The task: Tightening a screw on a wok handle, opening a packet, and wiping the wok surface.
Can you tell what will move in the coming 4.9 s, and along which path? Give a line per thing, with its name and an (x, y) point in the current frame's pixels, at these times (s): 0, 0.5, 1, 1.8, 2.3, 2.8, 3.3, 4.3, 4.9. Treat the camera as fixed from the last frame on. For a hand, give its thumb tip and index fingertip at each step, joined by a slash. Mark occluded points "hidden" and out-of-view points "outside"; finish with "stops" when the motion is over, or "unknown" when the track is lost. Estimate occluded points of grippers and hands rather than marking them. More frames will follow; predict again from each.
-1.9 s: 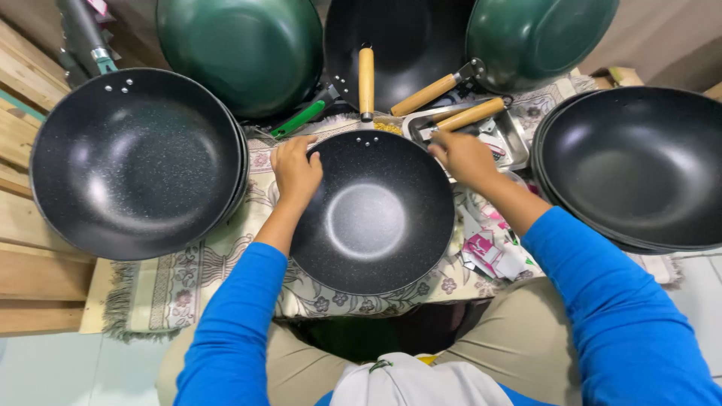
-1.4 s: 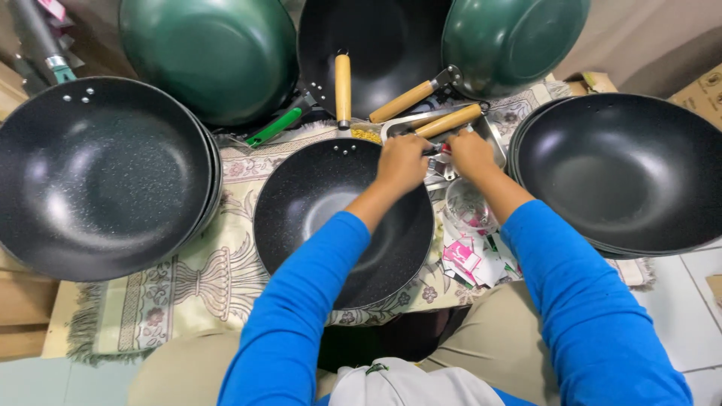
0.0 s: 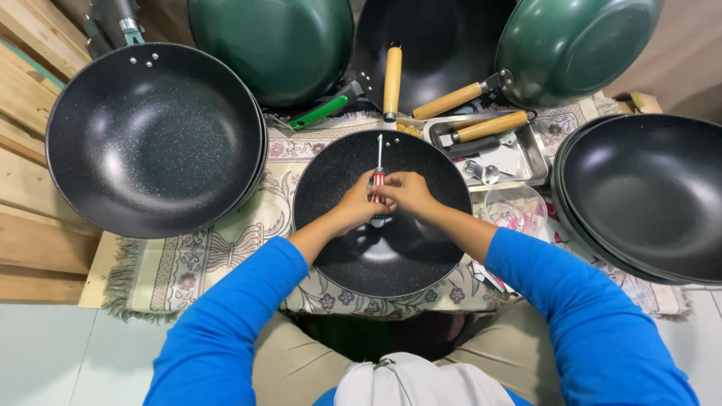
left hand: (395, 213)/(382, 170) (390, 207)/(378, 174) (388, 207)/(372, 175) (389, 206)/(382, 175) (397, 203)/(376, 176) (388, 213)/(385, 178) stops
right hand: (373, 189)/(378, 188) (375, 187)/(377, 191) (374, 187)/(377, 193) (377, 184)/(376, 192) (371, 172)/(375, 188) (373, 178)/(376, 188) stops

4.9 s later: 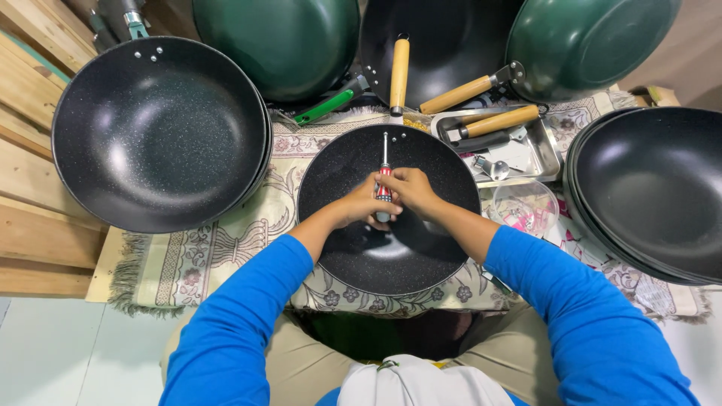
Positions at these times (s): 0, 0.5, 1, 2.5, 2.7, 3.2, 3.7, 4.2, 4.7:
left hand: (402, 213)/(391, 178) (400, 209)/(388, 175) (401, 210)/(392, 174) (404, 202)/(384, 163) (398, 208)/(388, 176) (406, 203)/(390, 179) (414, 214)/(391, 173) (402, 207)/(389, 170) (406, 215)/(380, 163)

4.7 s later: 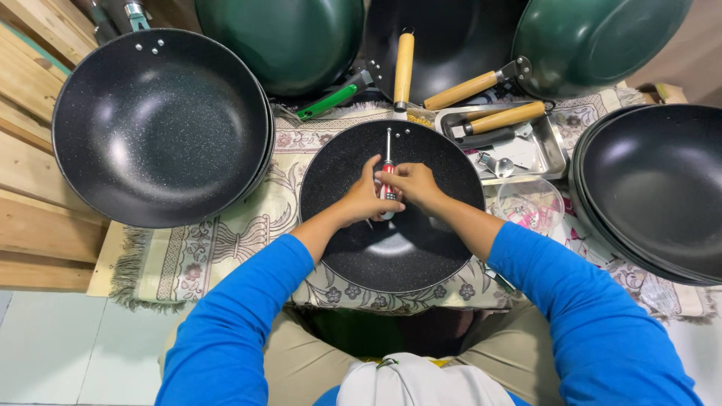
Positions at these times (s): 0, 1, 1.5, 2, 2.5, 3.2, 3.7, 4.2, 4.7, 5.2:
left hand: (407, 211)/(381, 159) (405, 209)/(388, 171) (405, 207)/(388, 172) (406, 206)/(388, 167) (404, 207)/(388, 168) (401, 203)/(390, 168) (403, 201)/(392, 176) (401, 208)/(396, 202) (400, 210)/(393, 201) (407, 208)/(396, 196)

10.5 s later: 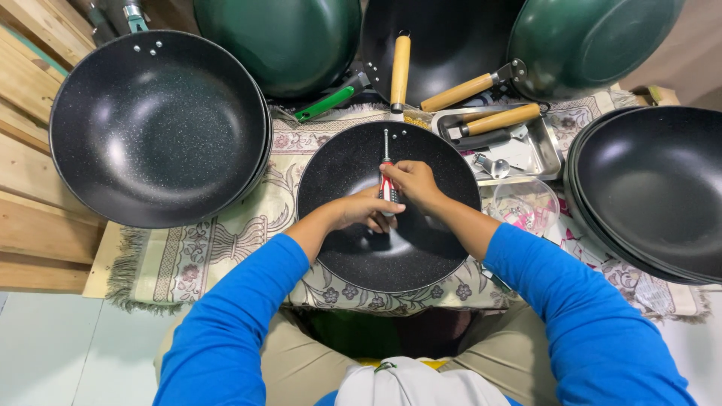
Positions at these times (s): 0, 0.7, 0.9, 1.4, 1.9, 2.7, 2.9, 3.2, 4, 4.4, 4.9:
left hand: (405, 209)/(399, 198) (399, 200)/(398, 195) (402, 200)/(395, 194) (401, 200)/(391, 191) (401, 204)/(387, 188) (397, 200)/(391, 186) (400, 200)/(388, 186) (399, 197)/(388, 185) (399, 193)/(382, 184) (401, 199)/(392, 190) (400, 201)/(391, 195)

